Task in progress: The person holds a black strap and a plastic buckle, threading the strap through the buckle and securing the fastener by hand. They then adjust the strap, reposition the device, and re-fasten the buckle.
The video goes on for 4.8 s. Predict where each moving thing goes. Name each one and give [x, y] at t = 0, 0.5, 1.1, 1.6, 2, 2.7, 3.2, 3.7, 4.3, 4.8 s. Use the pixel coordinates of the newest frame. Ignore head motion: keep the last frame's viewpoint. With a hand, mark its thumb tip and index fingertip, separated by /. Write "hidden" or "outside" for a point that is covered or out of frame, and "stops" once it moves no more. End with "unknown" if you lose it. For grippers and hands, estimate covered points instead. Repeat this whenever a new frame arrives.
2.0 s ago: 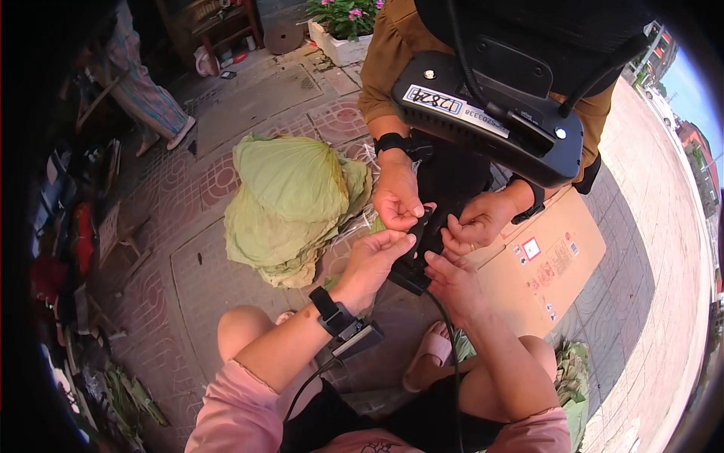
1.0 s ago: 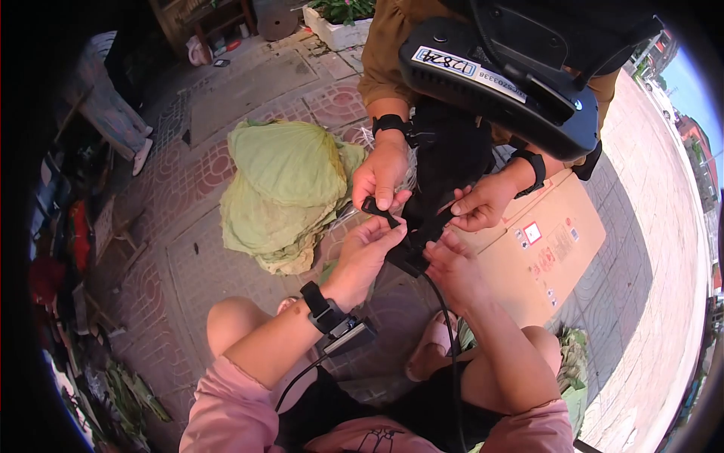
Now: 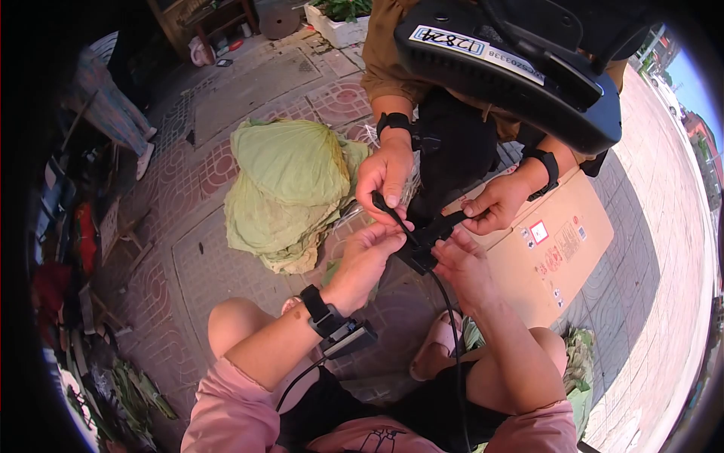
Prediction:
left hand: [403, 236]/[411, 228] [419, 245]/[417, 221] [424, 250]/[417, 223] [422, 251]/[418, 225] [420, 253]/[414, 230] [415, 255]/[409, 237] [418, 255]/[409, 232] [419, 256]/[410, 236] [419, 260]/[410, 240] [416, 259]/[413, 243]
right hand: [439, 240]/[442, 232] [442, 237]/[443, 228] [443, 241]/[439, 235] [441, 239]/[436, 237] [437, 242]/[432, 242] [431, 241]/[425, 249] stops

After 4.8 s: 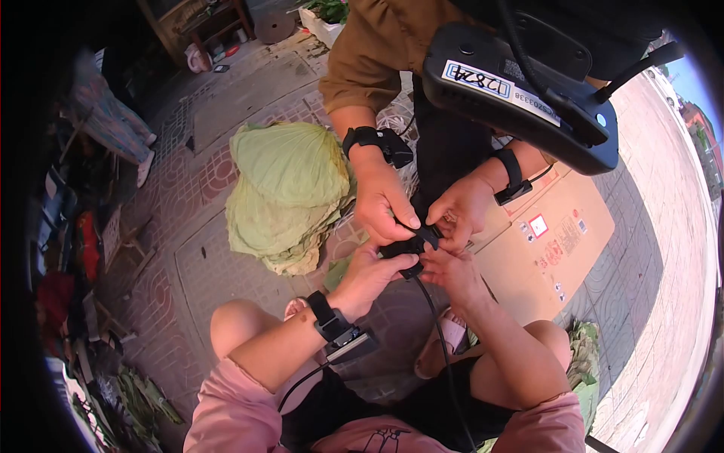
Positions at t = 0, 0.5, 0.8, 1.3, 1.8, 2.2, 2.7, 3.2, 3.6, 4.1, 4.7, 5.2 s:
black wired device with strap and buckle: [407, 253] [409, 252] [407, 254] [399, 254] [400, 249] [395, 252] [411, 285] [399, 356] [396, 361] [396, 360] [390, 356] [377, 348]
left hand: [414, 254]/[410, 238] [394, 238]/[399, 238] [385, 234]/[393, 229] [393, 234]/[401, 229] [399, 241]/[408, 231] [387, 236]/[403, 226] [407, 287]/[423, 260] [365, 376]/[355, 369] [385, 372]/[390, 361] [370, 369]/[381, 357] [378, 362]/[376, 357] [353, 372]/[358, 363]
right hand: [428, 244]/[423, 248] [428, 244]/[427, 238] [428, 246]/[424, 240] [431, 243]/[423, 240] [435, 256]/[439, 249] [447, 240]/[467, 199] [439, 305]/[430, 278] [423, 370]/[422, 361] [411, 372]/[412, 363] [402, 370]/[406, 361] [404, 364]/[411, 359] [385, 370]/[387, 364]

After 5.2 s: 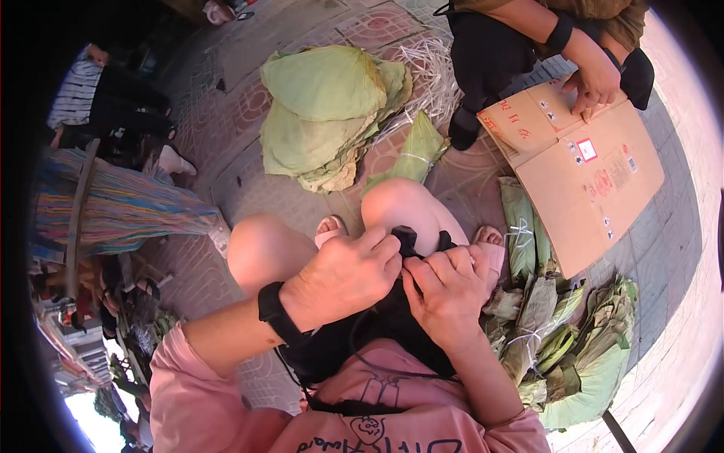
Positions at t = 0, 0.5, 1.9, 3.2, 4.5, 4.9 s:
black wired device with strap and buckle: [405, 245] [404, 258] [395, 281] [383, 296] [394, 358] [388, 359]
left hand: [375, 273]/[381, 262] [387, 280]/[388, 271] [383, 289]/[384, 280] [370, 298]/[369, 293] [387, 355]/[387, 349] [377, 368]/[378, 362]
right hand: [412, 273]/[415, 264] [416, 280]/[420, 272] [403, 298]/[407, 291] [396, 303]/[404, 305] [409, 359]/[412, 357] [402, 373]/[403, 374]

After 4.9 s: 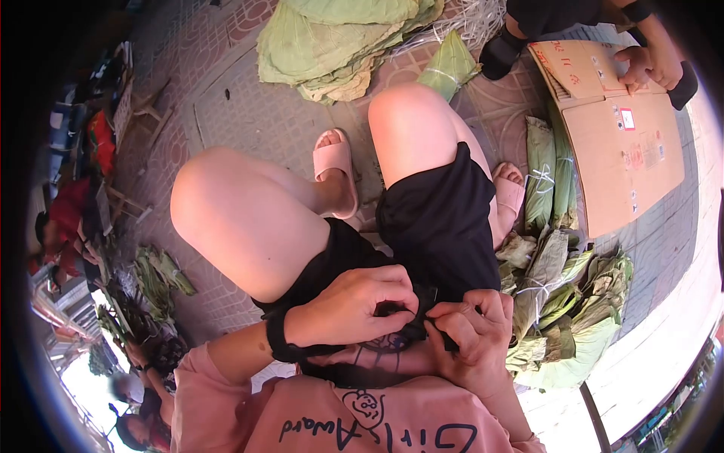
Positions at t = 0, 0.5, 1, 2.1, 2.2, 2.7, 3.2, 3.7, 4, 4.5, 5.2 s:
black wired device with strap and buckle: [421, 308] [425, 307] [424, 310] [422, 312] [422, 312] [416, 318] [436, 307] [435, 312] [431, 302] [410, 29] outside
left hand: [405, 318]/[408, 311] [408, 306]/[404, 303] [409, 303]/[403, 300] [409, 301]/[402, 302] [409, 294]/[402, 295] [404, 302]/[397, 297] [423, 299]/[422, 293] [423, 322]/[441, 299] [428, 314]/[440, 289] [411, 64]/outside [462, 4]/outside
right hand: [437, 326]/[444, 329] [437, 321]/[450, 326] [444, 301]/[448, 299] [445, 305]/[445, 297] [445, 306]/[446, 298] [444, 319]/[442, 314] [464, 310]/[471, 304] [455, 325]/[459, 319] [449, 331]/[465, 320] unknown

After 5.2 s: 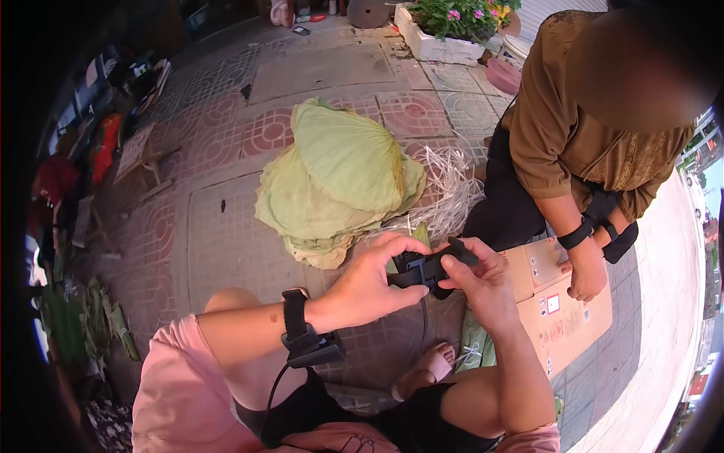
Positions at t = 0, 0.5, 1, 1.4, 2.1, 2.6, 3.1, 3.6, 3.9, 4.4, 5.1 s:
black wired device with strap and buckle: [421, 272] [426, 301] [411, 298] [406, 297] [399, 290] [399, 291] [409, 289] [411, 285] [411, 284] [411, 274] [397, 280]
left hand: [423, 296]/[429, 259] [433, 284]/[434, 274] [421, 284]/[431, 261] [417, 271]/[422, 266] [411, 267]/[408, 272] [409, 262]/[412, 264] [409, 269]/[412, 256] [383, 281]/[396, 283] [373, 300]/[380, 297] [388, 297]/[393, 280] [386, 347]/[380, 329]
right hand: [443, 264]/[443, 249] [436, 267]/[439, 255] [423, 279]/[429, 256] [423, 271]/[426, 252] [413, 276]/[419, 255] [414, 278]/[423, 258] [419, 280]/[431, 267] [428, 275]/[444, 264] [433, 271]/[447, 262] [433, 265]/[445, 258] [416, 257]/[425, 251]

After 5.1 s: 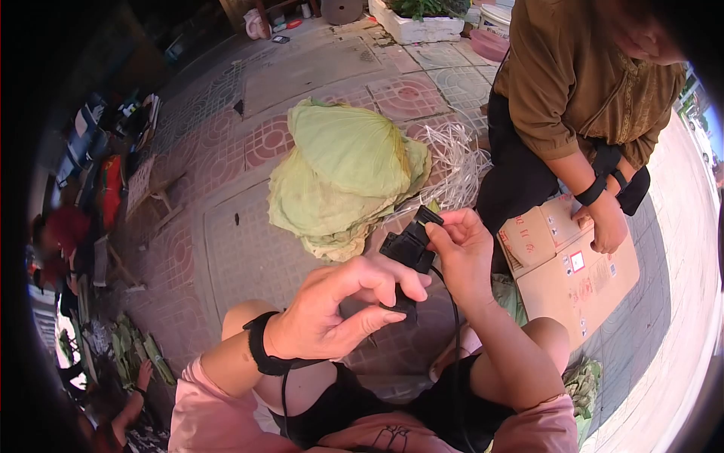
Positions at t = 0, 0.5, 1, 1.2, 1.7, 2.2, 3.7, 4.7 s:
black wired device with strap and buckle: [409, 251] [392, 250] [405, 255] [406, 255] [408, 255] [408, 258] [406, 269] [413, 278]
left hand: [404, 315]/[395, 297] [378, 212]/[393, 173] [396, 228]/[405, 225] [400, 235]/[408, 230] [398, 243]/[409, 227] [408, 245]/[408, 237] [415, 273]/[419, 252] [421, 294]/[424, 262]
right hand: [428, 228]/[436, 221] [418, 232]/[425, 226] [418, 238]/[426, 233] [421, 239]/[430, 231] [421, 237]/[430, 229] [421, 244]/[430, 234] [430, 266]/[427, 263] [429, 280]/[433, 275]

